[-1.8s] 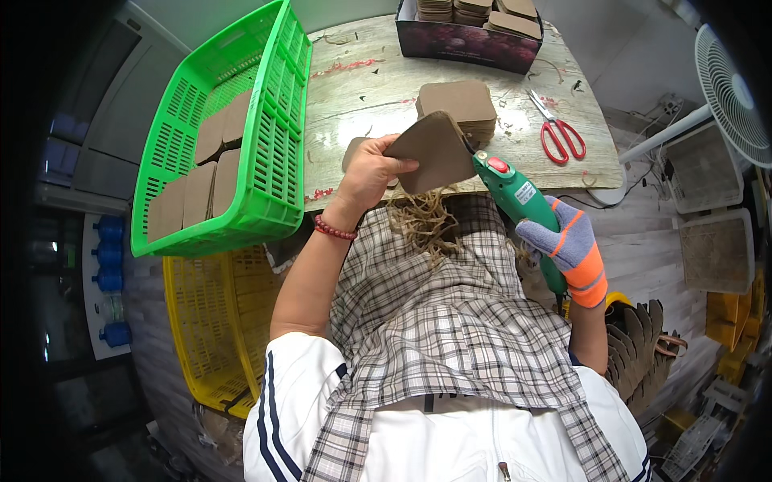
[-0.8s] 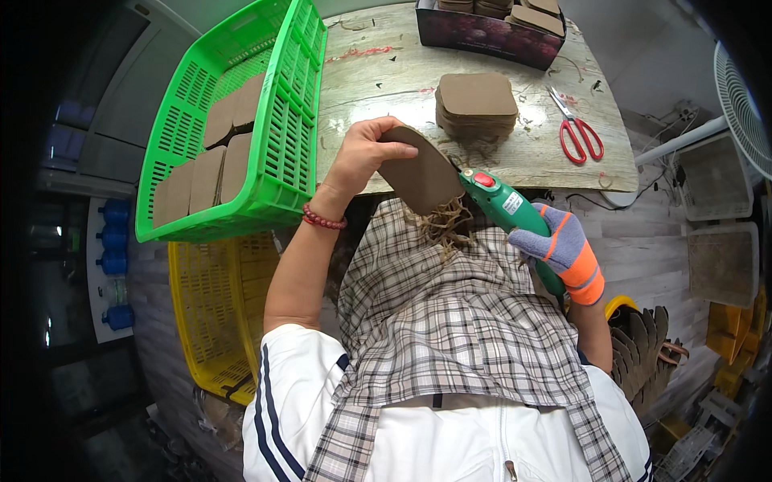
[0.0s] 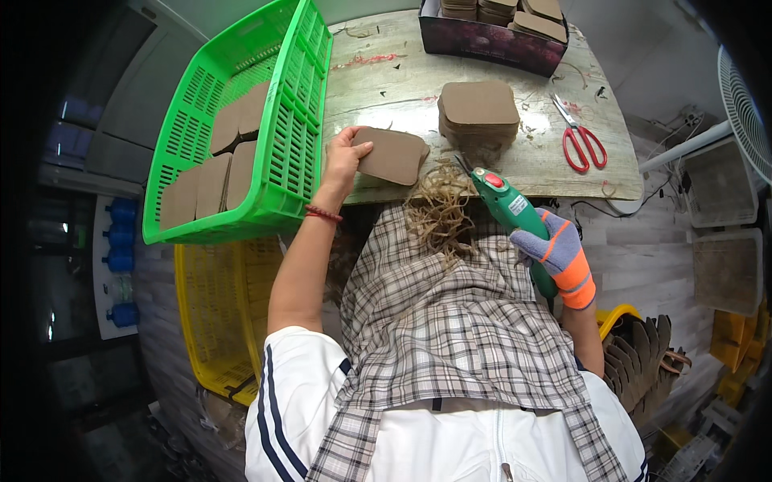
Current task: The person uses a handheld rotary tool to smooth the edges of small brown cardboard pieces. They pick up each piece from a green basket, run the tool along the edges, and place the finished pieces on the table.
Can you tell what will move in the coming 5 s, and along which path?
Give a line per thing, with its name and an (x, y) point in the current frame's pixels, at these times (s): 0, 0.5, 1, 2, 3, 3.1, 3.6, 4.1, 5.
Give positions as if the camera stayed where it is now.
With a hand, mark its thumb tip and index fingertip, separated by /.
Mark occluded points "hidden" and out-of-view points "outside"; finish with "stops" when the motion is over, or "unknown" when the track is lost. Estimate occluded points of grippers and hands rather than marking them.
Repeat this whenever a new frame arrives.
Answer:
green handheld electric cutter: (515, 212) (530, 214) (539, 209) (545, 190) (519, 193) (517, 195) (499, 208) (491, 202) (535, 207)
brown rounded cardboard piece: (479, 104) (479, 104) (471, 90) (469, 131) (433, 176) (422, 175) (404, 179) (419, 203) (392, 156)
left hand: (374, 145)/(371, 126) (465, 116)/(457, 84) (462, 99)/(452, 90) (477, 150)/(467, 129) (417, 183)/(428, 156) (409, 175)/(413, 150) (406, 166)/(406, 150) (419, 178)/(423, 158) (460, 104)/(454, 82)
right hand: (513, 237)/(514, 222) (524, 237)/(530, 223) (533, 229)/(538, 220) (534, 214)/(538, 211) (519, 224)/(521, 211) (517, 224)/(520, 212) (500, 235)/(504, 222) (490, 226)/(494, 213) (529, 227)/(534, 216)

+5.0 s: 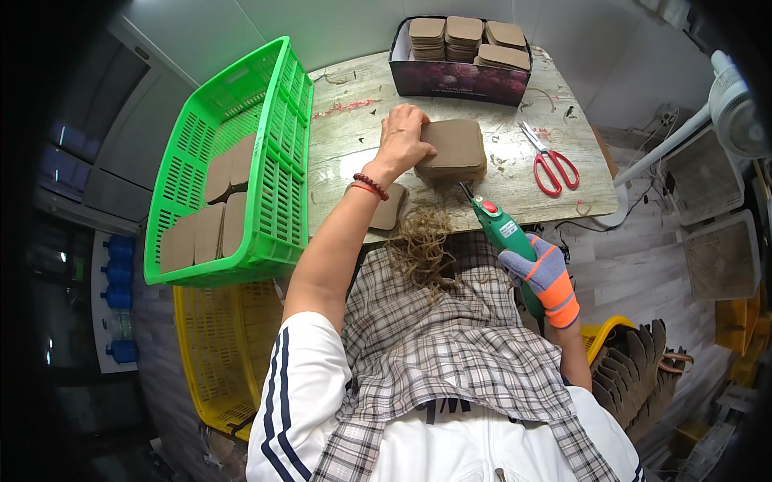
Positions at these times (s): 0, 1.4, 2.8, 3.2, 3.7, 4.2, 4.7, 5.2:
green handheld electric cutter: (507, 236) (509, 209) (470, 244) (462, 238) (498, 227) (509, 231) (503, 221) (501, 213)
brown rounded cardboard piece: (451, 142) (428, 181) (373, 230) (386, 253) (355, 210) stops
brown rounded cardboard piece: hidden (444, 141) (444, 141) (444, 141) (444, 141) (444, 141) (393, 128) (415, 147)
left hand: (431, 145)/(423, 124) (433, 196)/(427, 176) (385, 210)/(383, 195) (410, 232)/(419, 202) (358, 183)/(353, 158) (429, 146)/(421, 120) (397, 143)/(388, 130) (425, 162)/(415, 147)
right hand: (502, 257)/(507, 245) (502, 232)/(507, 229) (474, 267)/(478, 256) (462, 262)/(470, 253) (495, 248)/(499, 238) (504, 249)/(509, 240) (494, 242)/(502, 238) (495, 238)/(500, 234)

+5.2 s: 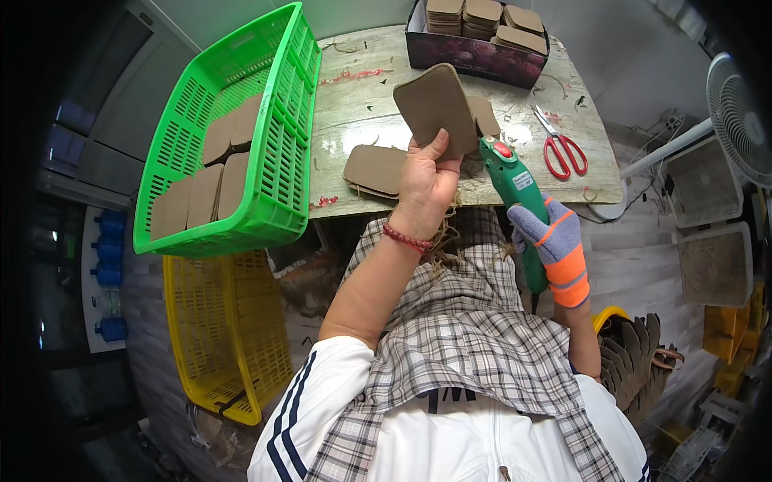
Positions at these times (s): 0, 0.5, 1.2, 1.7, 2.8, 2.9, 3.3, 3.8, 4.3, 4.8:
green handheld electric cutter: (517, 188) (535, 182) (515, 194) (503, 206) (488, 207) (504, 204) (512, 212) (522, 210) (517, 195) (529, 188)
brown rounded cardboard piece: (435, 112) (456, 146) (435, 178) (399, 172) (389, 168) (380, 163) stops
brown rounded cardboard piece: (481, 116) (481, 116) (481, 116) (481, 116) (481, 116) (481, 116) (481, 116) (478, 92) (435, 94) (463, 135)
left hand: (441, 130)/(432, 116) (449, 161)/(446, 142) (417, 184)/(424, 160) (389, 164)/(384, 149) (377, 169)/(379, 133) (361, 162)/(360, 136) (439, 123)/(430, 95) (437, 109)/(428, 105) (431, 121)/(423, 108) (460, 153)/(450, 136)
right hand: (511, 212)/(514, 209) (529, 206)/(532, 204) (514, 222)/(517, 214) (506, 229)/(508, 226) (488, 231)/(492, 223) (503, 228)/(506, 218) (508, 233)/(513, 224) (517, 229)/(522, 223) (511, 217)/(515, 215) (520, 210)/(525, 211)

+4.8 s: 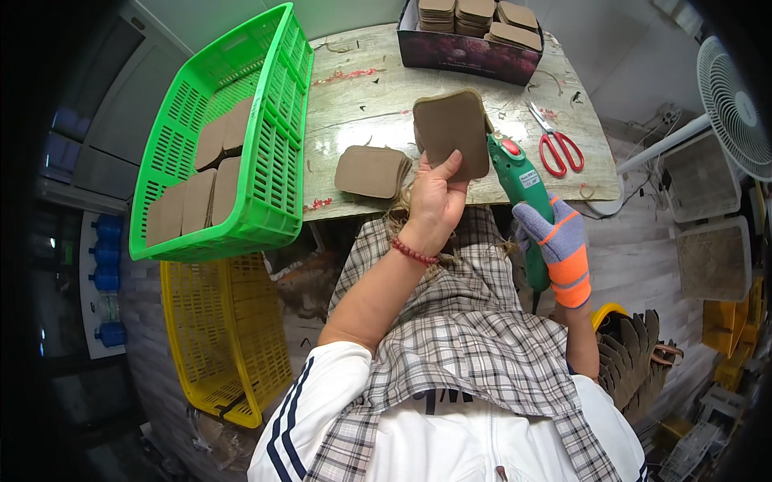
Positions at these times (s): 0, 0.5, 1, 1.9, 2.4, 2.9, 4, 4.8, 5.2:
green handheld electric cutter: (525, 187) (529, 202) (511, 198) (480, 207) (486, 207) (487, 195) (517, 206) (519, 195) (524, 196)
brown rounded cardboard piece: (452, 137) (438, 154) (426, 183) (416, 213) (381, 153) (403, 164) (362, 168) stops
brown rounded cardboard piece: (461, 120) (461, 120) (461, 120) (461, 120) (461, 120) (461, 120) (461, 120) (431, 101) (448, 117)
left hand: (454, 152)/(443, 135) (424, 168)/(427, 143) (411, 186)/(416, 165) (422, 198)/(434, 170) (361, 151)/(357, 141) (384, 158)/(380, 148) (442, 136)/(431, 105) (434, 120)/(423, 107) (454, 135)/(442, 120)
right hand: (515, 210)/(521, 210) (529, 227)/(530, 220) (510, 225)/(513, 218) (482, 231)/(487, 225) (483, 231)/(489, 220) (482, 220)/(488, 209) (511, 226)/(520, 218) (512, 219)/(516, 217) (517, 219)/(519, 219)

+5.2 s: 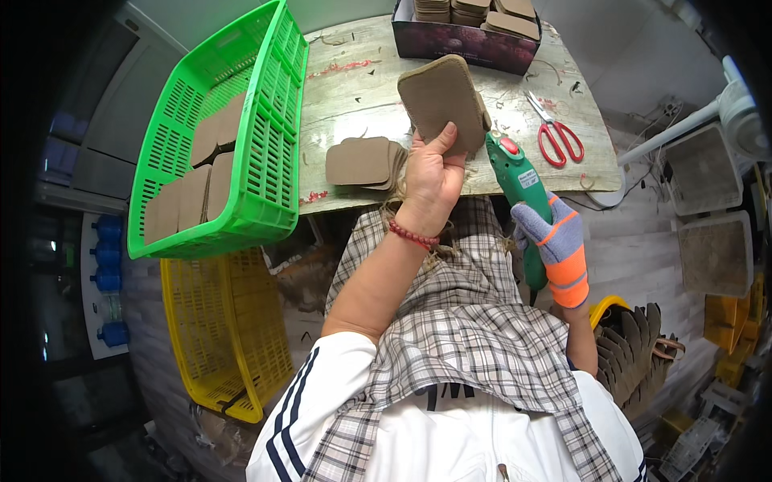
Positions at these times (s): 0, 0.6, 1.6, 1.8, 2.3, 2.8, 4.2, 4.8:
green handheld electric cutter: (522, 186) (536, 190) (503, 204) (493, 211) (487, 202) (501, 191) (527, 187) (528, 190)
brown rounded cardboard piece: (443, 106) (445, 142) (407, 170) (400, 174) (418, 206) (388, 121) (362, 157) (362, 157)
brown rounded cardboard piece: hidden (437, 100) (437, 100) (437, 100) (437, 100) (437, 100) (437, 100) (439, 81)
left hand: (450, 124)/(438, 110) (432, 159)/(432, 134) (396, 159)/(389, 143) (396, 158)/(393, 144) (427, 190)/(438, 163) (395, 135)/(387, 124) (374, 132)/(364, 111) (423, 94)/(412, 85)
right hand: (515, 209)/(518, 209) (532, 216)/(534, 211) (506, 229)/(509, 224) (496, 235)/(497, 226) (487, 226)/(490, 218) (497, 212)/(502, 210) (518, 207)/(524, 201) (520, 208)/(527, 206)

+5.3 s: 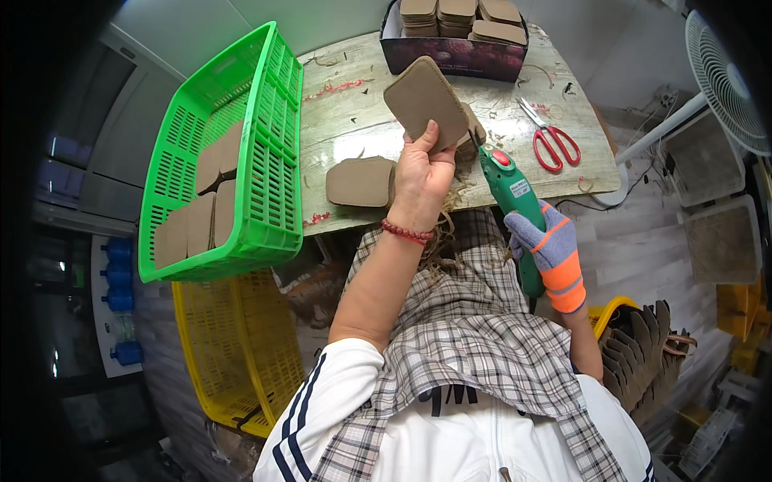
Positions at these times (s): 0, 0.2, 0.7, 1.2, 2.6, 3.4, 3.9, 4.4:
green handheld electric cutter: (515, 195) (518, 194) (536, 184) (519, 207) (466, 210) (515, 208) (518, 201) (510, 197)
brown rounded cardboard piece: (426, 105) (436, 112) (461, 150) (424, 159) (409, 225) (356, 181) stops
brown rounded cardboard piece: (443, 128) (443, 128) (443, 128) (443, 128) (443, 128) (443, 128) (419, 114) (423, 122)
left hand: (430, 122)/(418, 111) (441, 129)/(430, 115) (460, 164)/(455, 144) (407, 172)/(415, 147) (411, 204)/(415, 181) (434, 145)/(417, 121) (418, 130)/(412, 116) (431, 140)/(421, 125)
right hand: (508, 219)/(513, 218) (510, 218)/(514, 216) (528, 208)/(531, 208) (521, 230)/(523, 224) (472, 236)/(479, 228) (510, 227)/(517, 220) (512, 222)/(518, 218) (504, 222)/(509, 220)

